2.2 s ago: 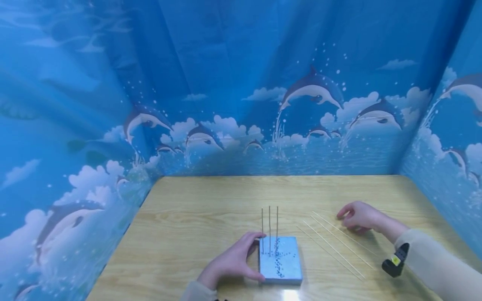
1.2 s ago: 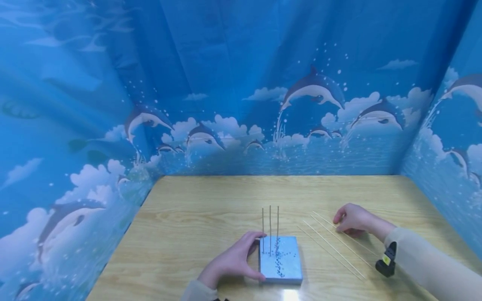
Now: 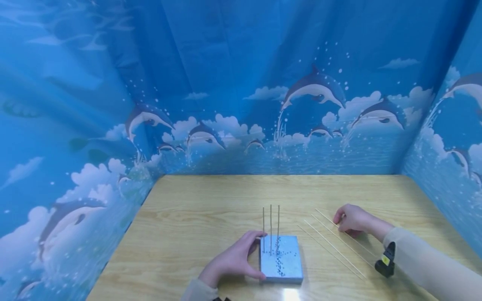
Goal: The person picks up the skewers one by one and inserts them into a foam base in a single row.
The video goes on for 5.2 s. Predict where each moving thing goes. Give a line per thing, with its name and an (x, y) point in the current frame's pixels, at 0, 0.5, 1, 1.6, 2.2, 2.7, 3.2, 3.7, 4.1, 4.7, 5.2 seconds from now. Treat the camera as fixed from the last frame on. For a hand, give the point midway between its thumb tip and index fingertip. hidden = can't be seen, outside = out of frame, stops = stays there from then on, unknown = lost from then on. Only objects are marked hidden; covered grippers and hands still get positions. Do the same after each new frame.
thin wooden skewer: (348, 234) (348, 230) (345, 221) (331, 203) (326, 201) (310, 210) (291, 223) (286, 228) stops
right hand: (339, 229) (340, 224) (337, 211) (328, 199) (326, 201) (310, 211) (291, 225) (285, 230) (285, 229) (283, 231) (284, 233)

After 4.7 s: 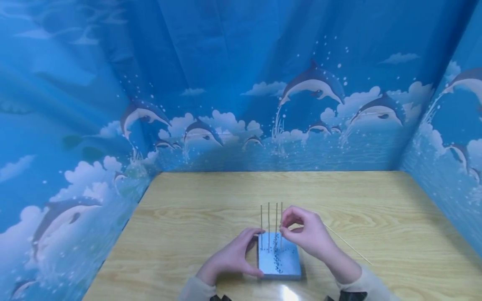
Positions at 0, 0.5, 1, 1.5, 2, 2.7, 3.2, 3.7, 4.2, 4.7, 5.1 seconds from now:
right hand: (281, 229) (282, 231) (282, 232) (282, 231) (296, 217) (326, 215) (335, 219) (333, 225) (329, 230) stops

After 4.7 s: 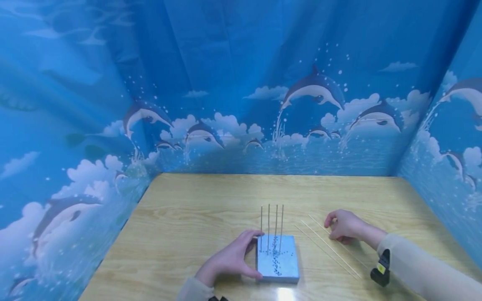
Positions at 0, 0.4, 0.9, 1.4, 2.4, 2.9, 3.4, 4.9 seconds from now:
thin wooden skewer: (339, 241) (339, 241) (342, 241) (341, 231) (321, 207) (298, 215) (289, 224) (289, 229)
right hand: (329, 235) (330, 235) (330, 232) (330, 218) (320, 207) (296, 217) (288, 224) (287, 229)

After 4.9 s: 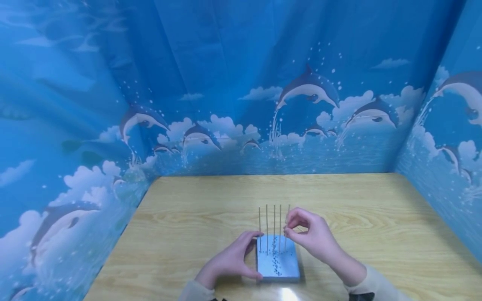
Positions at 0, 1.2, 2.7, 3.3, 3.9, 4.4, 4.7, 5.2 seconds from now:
right hand: (285, 229) (284, 231) (319, 219) (325, 231) (323, 236) stops

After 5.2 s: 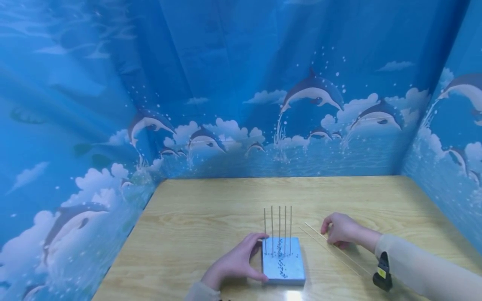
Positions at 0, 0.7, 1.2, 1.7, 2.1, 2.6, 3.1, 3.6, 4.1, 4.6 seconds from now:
thin wooden skewer: (338, 248) (341, 243) (341, 226) (336, 205) (330, 199) (318, 207) (304, 218) (298, 228) stops
right hand: (328, 240) (330, 235) (330, 214) (331, 199) (328, 197) (317, 207) (303, 219) (297, 225) stops

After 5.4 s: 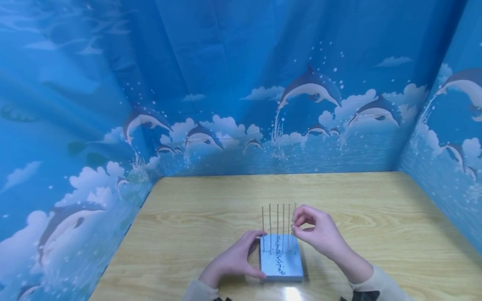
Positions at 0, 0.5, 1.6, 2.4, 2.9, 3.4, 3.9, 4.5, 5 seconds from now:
right hand: (292, 227) (293, 228) (301, 216) (325, 218) (325, 223) (325, 232) (324, 236) (325, 240) (325, 243)

